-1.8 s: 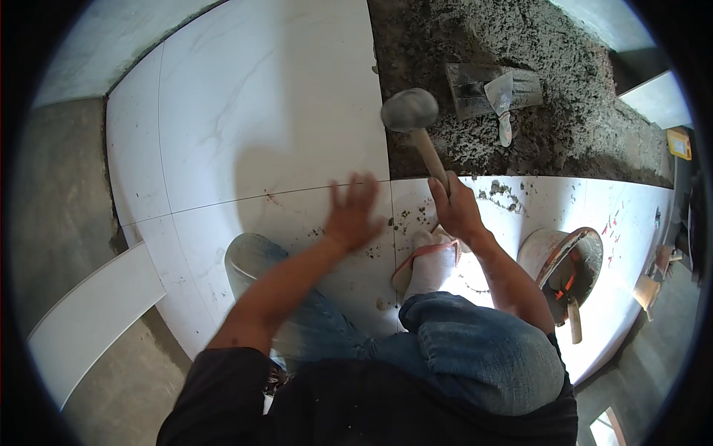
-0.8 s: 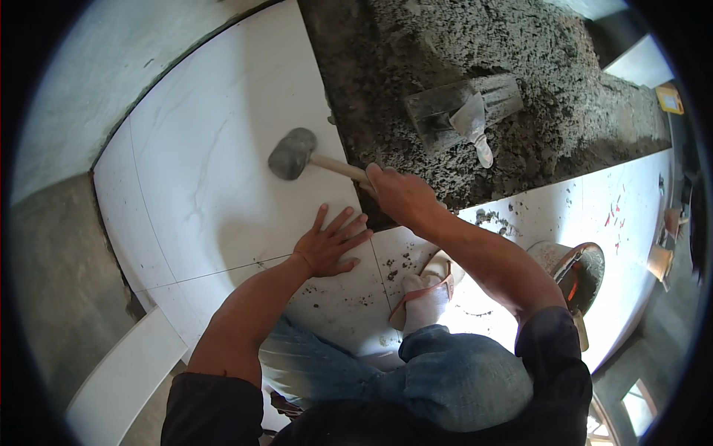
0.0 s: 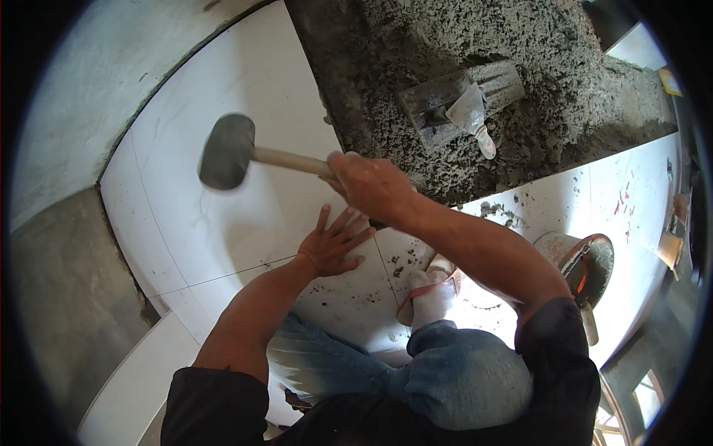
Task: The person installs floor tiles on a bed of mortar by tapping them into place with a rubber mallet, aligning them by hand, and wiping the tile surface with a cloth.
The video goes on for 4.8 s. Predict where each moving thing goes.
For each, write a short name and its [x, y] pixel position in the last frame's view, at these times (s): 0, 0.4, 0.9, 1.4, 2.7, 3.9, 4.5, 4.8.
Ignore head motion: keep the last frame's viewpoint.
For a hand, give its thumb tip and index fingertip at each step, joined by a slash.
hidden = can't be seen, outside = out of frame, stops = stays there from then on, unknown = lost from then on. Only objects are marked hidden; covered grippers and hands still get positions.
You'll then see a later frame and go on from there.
rubber mallet with wooden handle: [261, 155] [265, 146] [320, 121] [316, 122] [351, 87] [360, 109] [380, 93] [371, 95]
left hand: [361, 261]/[372, 231] [360, 262]/[373, 232] [370, 273]/[357, 244] [303, 210]/[266, 197] [164, 164]/[148, 176] [179, 200]/[167, 217] [181, 197]/[169, 214] unknown
right hand: [343, 175]/[354, 166] [335, 174]/[348, 166] [364, 171]/[379, 167] [353, 172]/[365, 164] [342, 114]/[355, 113] [370, 128]/[382, 127] [381, 114]/[397, 117] [374, 118]/[391, 116]

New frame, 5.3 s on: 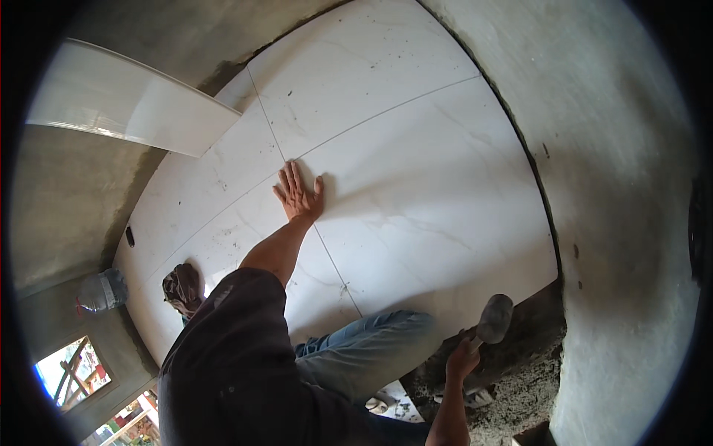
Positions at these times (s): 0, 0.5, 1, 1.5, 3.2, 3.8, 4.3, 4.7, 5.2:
rubber mallet with wooden handle: [482, 334] [483, 323] [472, 311] [517, 308] [528, 307] [518, 306] [529, 307] [493, 299] [503, 299]
right hand: [462, 336]/[464, 333] [465, 330]/[461, 333] [456, 331]/[452, 336] [486, 318]/[478, 327] [486, 316]/[478, 322] [484, 319]/[480, 320] [480, 315]/[476, 320] [464, 327]/[462, 335] [466, 327]/[464, 336]

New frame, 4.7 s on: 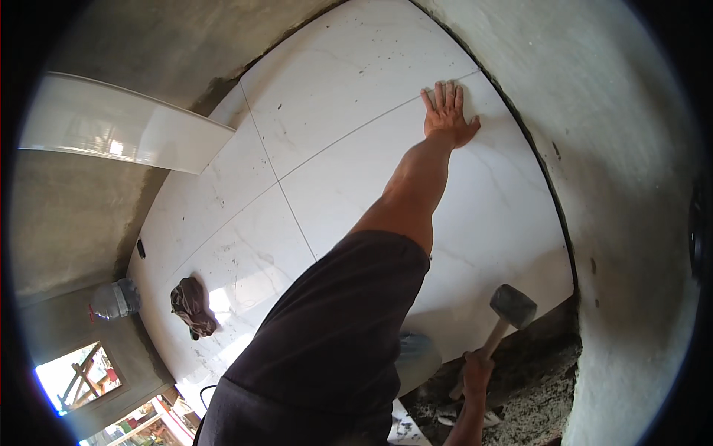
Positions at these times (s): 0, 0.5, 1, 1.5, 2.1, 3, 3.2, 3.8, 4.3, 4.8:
rubber mallet with wooden handle: [502, 323] [513, 324] [525, 332] [518, 340] [526, 334] [515, 334] [498, 331] [502, 333] [485, 325] [461, 331]
right hand: [469, 353]/[467, 361] [472, 353]/[469, 362] [473, 347]/[471, 357] [477, 348]/[471, 357] [477, 351]/[470, 359] [470, 354]/[463, 361] [464, 354]/[457, 363] [468, 351]/[460, 356] [464, 354]/[457, 357] [439, 365]/[438, 364]

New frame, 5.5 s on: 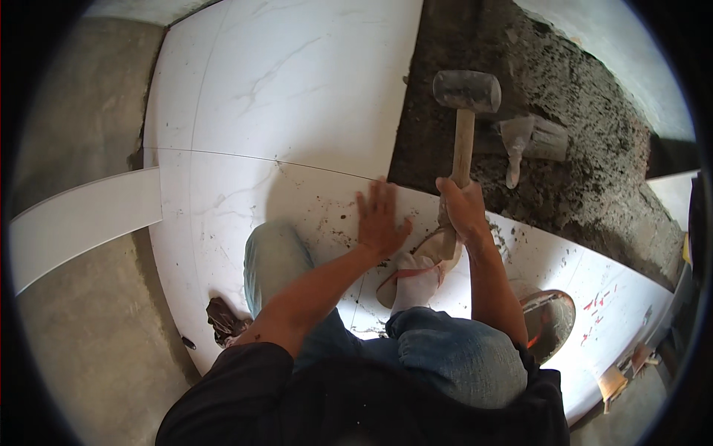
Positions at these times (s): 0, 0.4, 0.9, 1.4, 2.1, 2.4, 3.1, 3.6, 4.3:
rubber mallet with wooden handle: [465, 120] [456, 115] [425, 114] [390, 120] [348, 97] stops
left hand: [410, 221]/[395, 187] [337, 187]/[314, 161] [249, 151]/[224, 151] [226, 148]/[205, 150] [227, 160]/[211, 150] [234, 161]/[218, 148] [232, 106]/[210, 110] [219, 154]/[201, 152] [219, 151]/[203, 147]
right hand: [442, 181]/[446, 194] [432, 170]/[436, 184] [412, 169]/[418, 180] [390, 173]/[399, 182] [356, 140]/[362, 143] [349, 140]/[355, 150] stops

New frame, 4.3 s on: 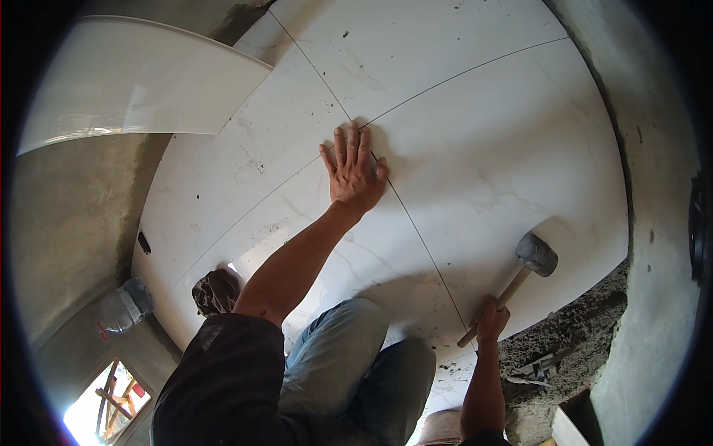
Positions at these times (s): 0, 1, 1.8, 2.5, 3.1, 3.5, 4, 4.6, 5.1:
rubber mallet with wooden handle: [524, 273] [522, 272] [519, 270] [520, 271] [512, 268] [501, 269] [489, 270] [502, 258] [513, 269]
left hand: [380, 161]/[363, 127] [400, 183]/[379, 146] [372, 168]/[356, 134] [411, 244]/[400, 201] unknown
right hand: [488, 296]/[482, 304] [488, 296]/[482, 303] [487, 294]/[481, 303] [488, 294]/[482, 302] [483, 295]/[476, 306] [474, 298]/[468, 308] [467, 297]/[460, 306] [471, 292]/[465, 293] [471, 289]/[473, 282]

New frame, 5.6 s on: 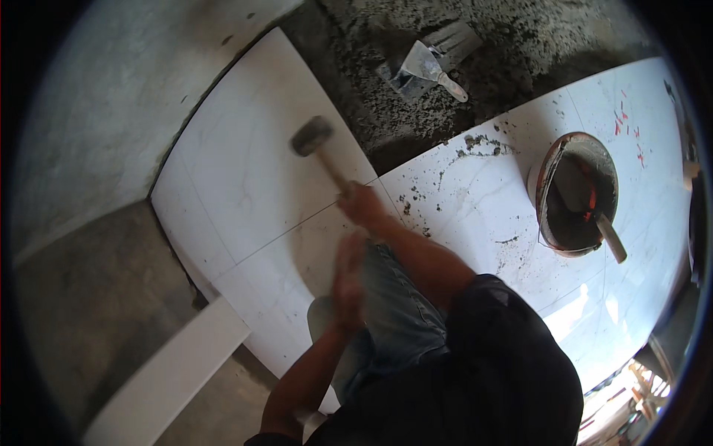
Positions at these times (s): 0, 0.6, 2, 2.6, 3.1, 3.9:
rubber mallet with wooden handle: [322, 157] [489, 164] [486, 175] [486, 175] [486, 175] [517, 168]
dark brown cloth: hidden hidden [302, 234] [426, 228] [427, 216] [489, 267]
left hand: [350, 284]/[339, 239] [362, 377]/[368, 373] [284, 384]/[282, 373] [328, 392]/[313, 390] [320, 381]/[317, 381] [257, 261]/[245, 270]
right hand: [340, 201]/[348, 194] [475, 202]/[491, 199] [296, 237]/[289, 231] [421, 237]/[408, 214] [412, 222]/[408, 195] [475, 227]/[490, 226]

